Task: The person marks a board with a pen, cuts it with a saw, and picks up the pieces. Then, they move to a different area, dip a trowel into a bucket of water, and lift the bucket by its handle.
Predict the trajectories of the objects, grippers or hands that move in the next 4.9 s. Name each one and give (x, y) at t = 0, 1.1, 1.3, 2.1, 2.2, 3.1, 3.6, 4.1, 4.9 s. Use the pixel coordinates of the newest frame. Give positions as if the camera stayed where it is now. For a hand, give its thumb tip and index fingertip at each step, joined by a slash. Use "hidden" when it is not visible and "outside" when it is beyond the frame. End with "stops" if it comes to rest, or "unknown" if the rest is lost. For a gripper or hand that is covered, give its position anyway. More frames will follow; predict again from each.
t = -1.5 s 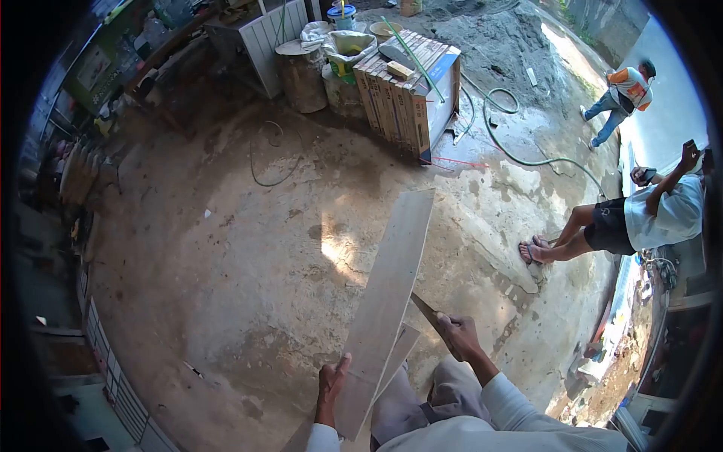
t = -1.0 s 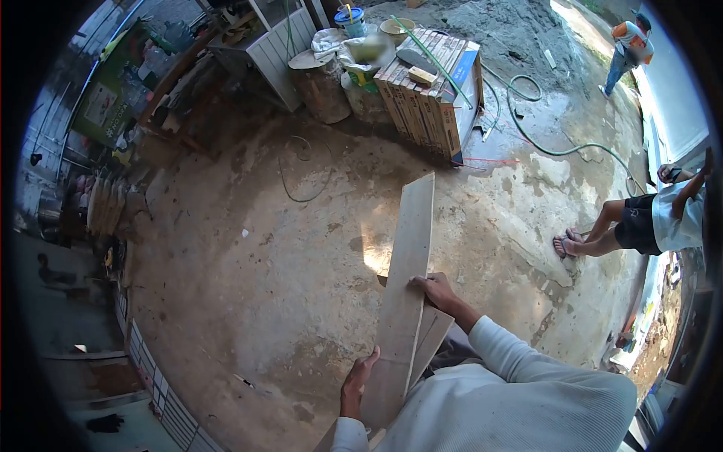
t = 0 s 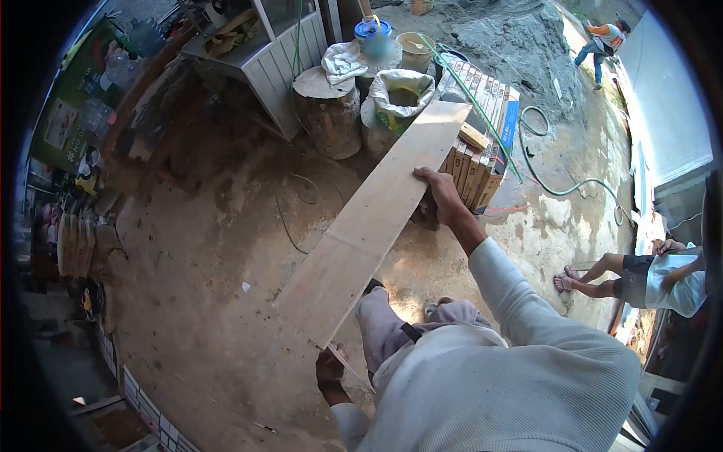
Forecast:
plain plywood strip: (375, 215) (291, 201) (281, 193) (271, 84) (284, 73) (363, 42) (386, 63) stops
plywood board with a marked line: (348, 367) (191, 298) (169, 265) (162, 79) (179, 53) (320, 11) (330, 45) (246, 61) (413, 162)
hand saw with wooden handle: (427, 212) (309, 151) (303, 146) (315, 57) (330, 49) (371, 33) (383, 49) (412, 145) (571, 237)
left hand: (325, 351)/(334, 349) (195, 255)/(213, 243) (183, 224)/(202, 214) (196, 59)/(210, 69) (215, 42)/(228, 52) (323, 7)/(334, 10) (325, 23)/(331, 28) (224, 38)/(225, 37) (349, 150)/(341, 149)
right hand: (419, 169)/(417, 183) (305, 130)/(306, 139) (301, 123)/(302, 133) (324, 39)/(319, 48) (340, 31)/(334, 40) (385, 32)/(376, 36) (403, 48)/(394, 54) (433, 145)/(426, 148) (586, 250)/(580, 251)

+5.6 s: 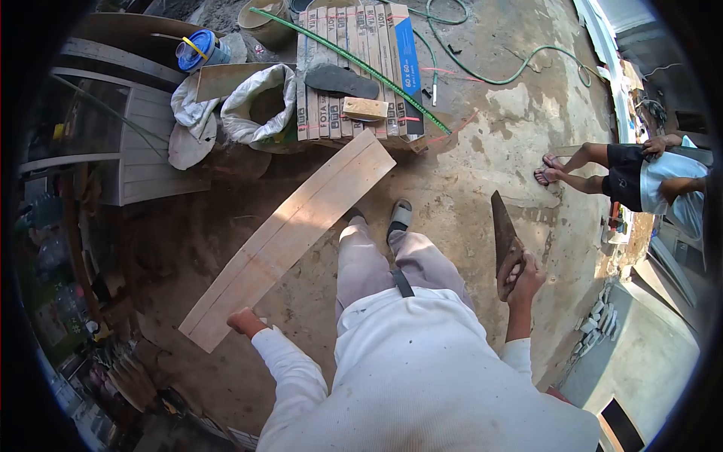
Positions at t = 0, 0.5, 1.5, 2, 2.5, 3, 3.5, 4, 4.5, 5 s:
plywood board with a marked line: (288, 235) (322, 226) (327, 198) (343, 163) (338, 180) (370, 180) (448, 201) (541, 184) (435, 126) (353, 178)
hand saw with wooden handle: (505, 243) (496, 226) (495, 234) (496, 252) (482, 245) (485, 252) (464, 236) (461, 157) (504, 203) (497, 191)
wooden scrub brush: (365, 108) (370, 104) (379, 61) stops
dark grey sandal sole: (341, 81) (344, 80) (342, 58) stops
left hand: (245, 318)/(243, 317) (297, 309)/(297, 311) (286, 273)/(288, 271) (284, 212)/(285, 204) (275, 223)/(278, 220) (289, 229)/(291, 221) (333, 216)/(335, 207) (439, 164)/(422, 144) (413, 139)/(417, 140) (283, 191)/(291, 184)
right hand: (528, 252)/(521, 250) (524, 231)/(517, 230) (518, 242)/(512, 240) (518, 262)/(512, 261) (508, 255)/(502, 253) (507, 253)/(501, 252) (468, 215)/(467, 217) (505, 221)/(511, 210) (506, 221)/(508, 213) (523, 212)/(523, 209)

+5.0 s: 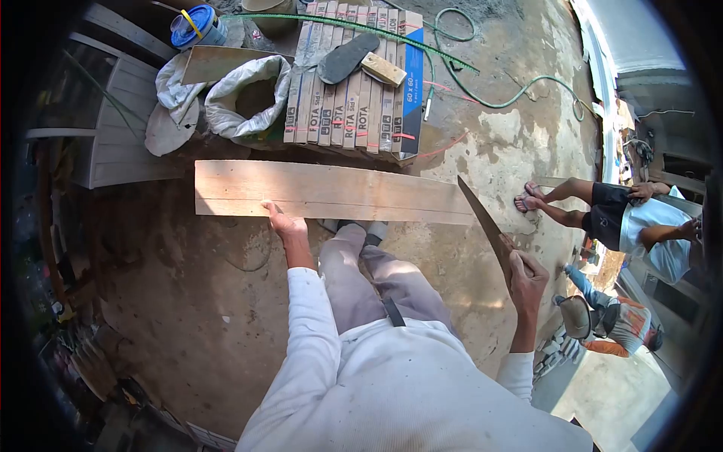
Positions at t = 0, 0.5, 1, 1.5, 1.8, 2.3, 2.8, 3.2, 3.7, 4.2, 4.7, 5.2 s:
plywood board with a marked line: (339, 193) (336, 167) (332, 154) (319, 155) (316, 154) (320, 156) (333, 154) (311, 157) (310, 152) stops
hand saw with wooden handle: (493, 232) (483, 171) (307, 174) (243, 145) (199, 128) (228, 116) (257, 154) (253, 156) (262, 152) (284, 149) (288, 155) (254, 162)
left hand: (263, 199)/(271, 190) (275, 167)/(287, 172) (300, 167)/(317, 171) (295, 165)/(311, 167) (298, 164)/(313, 166) (295, 163)/(309, 167) (295, 160)/(308, 165) (239, 176)/(246, 176) (245, 175)/(246, 172) (243, 173)/(245, 171) (243, 175)/(244, 174) (247, 178)/(247, 178)
right hand: (516, 256)/(515, 253) (522, 230)/(521, 222) (342, 222)/(345, 208) (245, 151)/(254, 135) (210, 111)/(212, 98) (241, 106)/(241, 73) (285, 138)/(276, 112) (284, 151)/(266, 137) (295, 151)/(279, 143) (319, 146)/(300, 138) (318, 152)/(299, 144) (286, 160)/(269, 152)

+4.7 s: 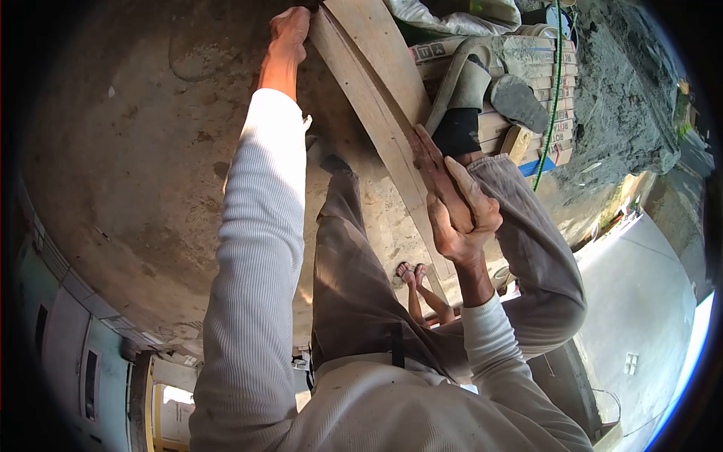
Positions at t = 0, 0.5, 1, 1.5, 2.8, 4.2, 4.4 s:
plywood board with a marked line: (390, 104) (382, 94) (385, 90) (385, 100) (389, 92) (385, 109) (389, 111)
hand saw with wooden handle: (409, 130) (369, 64) (381, 79) (416, 122) (348, 37) (372, 64) (414, 142)
right hand: (435, 192)/(444, 158) (404, 139)/(408, 97) (410, 164)/(420, 117) (436, 185)/(445, 138) (385, 116)/(381, 77) (410, 142)/(406, 99) (438, 201)/(431, 147)

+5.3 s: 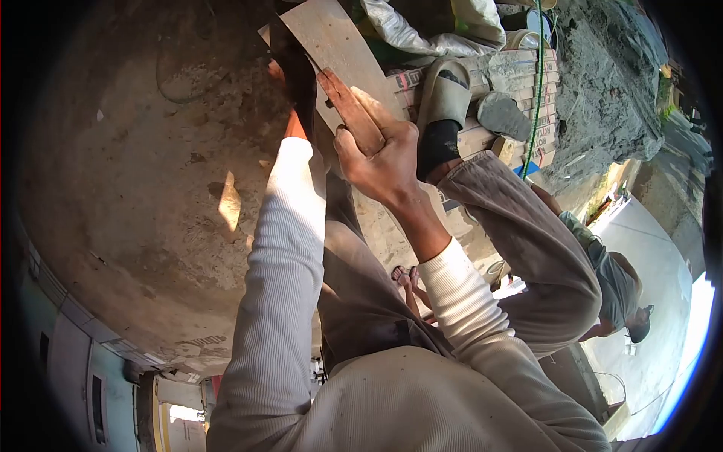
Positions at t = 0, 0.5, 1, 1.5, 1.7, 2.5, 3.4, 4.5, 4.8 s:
plywood board with a marked line: (361, 104) (367, 114) (366, 122) (372, 128) (374, 127) (369, 130) (371, 130) (378, 139) (377, 140)
hand saw with wooden handle: (316, 77) (326, 90) (364, 130) (392, 173) (338, 96) (369, 143) (374, 149) (412, 215) (378, 153)
left hand: (292, 39)/(295, 51) (291, 43)/(294, 53) (285, 41)/(296, 53) (291, 38)/(301, 54) (288, 40)/(298, 52) (290, 40)/(295, 53) (287, 42)/(293, 57) (303, 72)/(313, 82) (313, 76)/(312, 81)
right hand: (356, 144)/(356, 106) (365, 163)/(362, 122) (389, 192)/(385, 152) (418, 222)/(406, 188) (377, 177)/(370, 145) (392, 203)/(386, 167) (401, 210)/(397, 177) (429, 262)/(430, 229) (408, 228)/(405, 194)

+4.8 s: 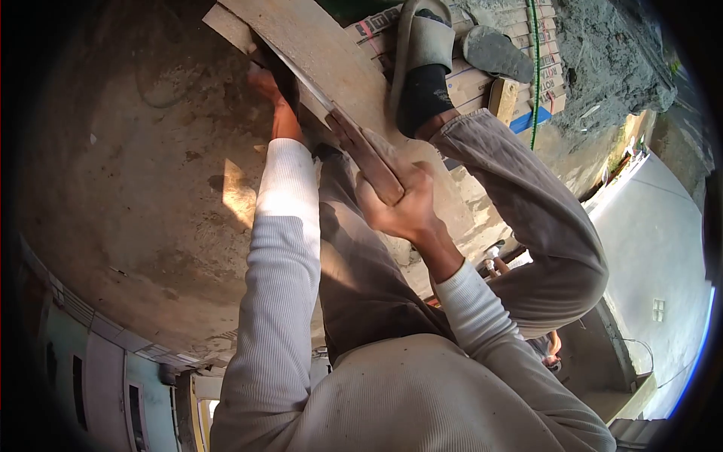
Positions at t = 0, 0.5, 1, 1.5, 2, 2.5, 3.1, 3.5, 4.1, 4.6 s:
plywood board with a marked line: (352, 99) (352, 98) (350, 99) (353, 100) (333, 75) (315, 71) (335, 92) (335, 91) (333, 96) (340, 98)
hand saw with wooden handle: (325, 107) (347, 133) (378, 169) (402, 194) (320, 122) (256, 79) (282, 86) (276, 87) (315, 131) (342, 165)
left hand: (265, 47)/(269, 53) (255, 47)/(259, 57) (261, 45)/(267, 56) (256, 45)/(264, 56) (277, 69)/(295, 78) (228, 71)/(263, 76) (229, 44)/(263, 53) (235, 41)/(259, 59) (236, 44)/(253, 62) (238, 49)/(252, 66)
right hand: (380, 193)/(367, 150) (390, 209)/(379, 167) (412, 233)/(407, 192) (428, 253)/(415, 213) (358, 185)/(345, 144) (297, 138)/(283, 96) (324, 166)/(320, 132) (326, 171)/(313, 133) (354, 203)/(343, 170) (382, 244)/(374, 207)

